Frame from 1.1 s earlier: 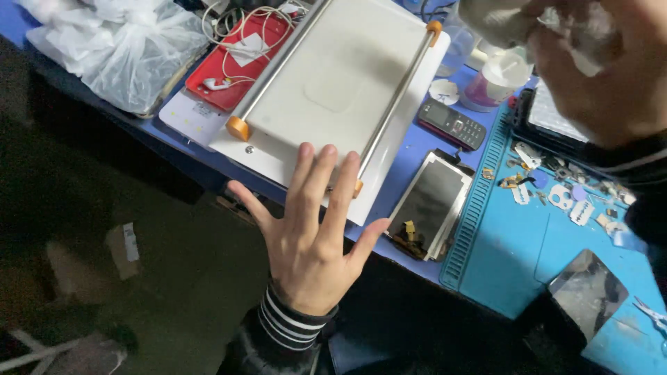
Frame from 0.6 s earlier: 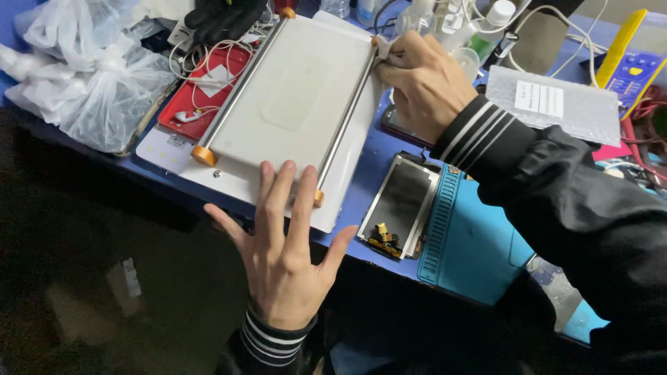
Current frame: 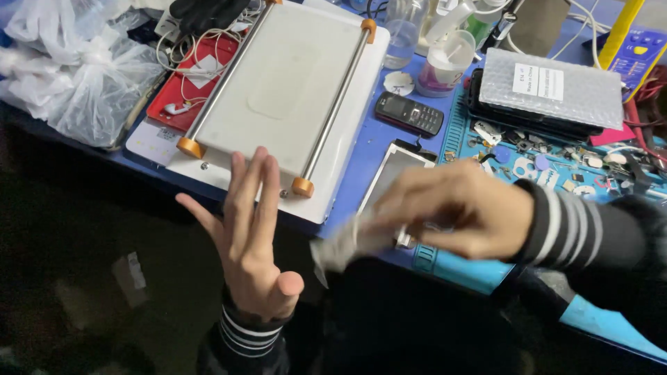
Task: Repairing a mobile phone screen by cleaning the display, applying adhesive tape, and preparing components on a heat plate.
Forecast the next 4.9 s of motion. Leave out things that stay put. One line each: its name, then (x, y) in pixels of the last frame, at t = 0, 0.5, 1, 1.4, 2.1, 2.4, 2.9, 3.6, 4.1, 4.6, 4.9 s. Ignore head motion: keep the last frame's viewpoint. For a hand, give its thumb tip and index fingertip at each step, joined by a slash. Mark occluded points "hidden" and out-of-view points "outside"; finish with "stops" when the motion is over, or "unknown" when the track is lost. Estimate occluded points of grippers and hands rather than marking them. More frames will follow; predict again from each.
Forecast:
crumpled grey-white cleaning cloth: (342, 248) (325, 221) (255, 159) (459, 191) outside outside outside outside hidden hidden hidden
phone display panel with orange flex cable: (550, 285) (550, 285) (550, 285) (550, 285) (550, 285) (582, 287) (584, 235) (532, 247) (551, 266) (462, 179) (316, 39)
left hand: (293, 289)/(273, 162) (105, 281)/(63, 248) (18, 336)/outside outside (562, 314)/(573, 250) (564, 327)/(585, 309) (526, 258)/(540, 243) (476, 300)/(464, 260) (514, 327)/(496, 305) (421, 257)/(380, 181) (193, 179)/(172, 162)
right hand: (416, 236)/(367, 227) (360, 261)/(306, 233) (295, 198)/(257, 179) (319, 369)/(337, 364) outside outside outside (602, 256)/(595, 217) (616, 256)/(616, 205) (523, 145)/(518, 102) outside

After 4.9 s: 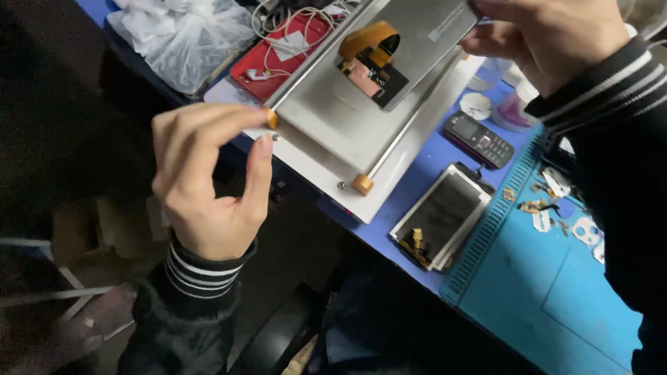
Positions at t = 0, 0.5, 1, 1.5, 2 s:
phone display panel with orange flex cable: (417, 37) (369, 57) (364, 63) (367, 73) (363, 74)
left hand: (272, 136)/(264, 114) (325, 137)/(323, 98) (339, 135)/(334, 103) (333, 131)/(336, 109) (328, 136)/(333, 114)
right hand: outside/(476, 3) (411, 22)/outside (409, 33)/(412, 7) (421, 38)/(425, 19) (423, 37)/(425, 14)

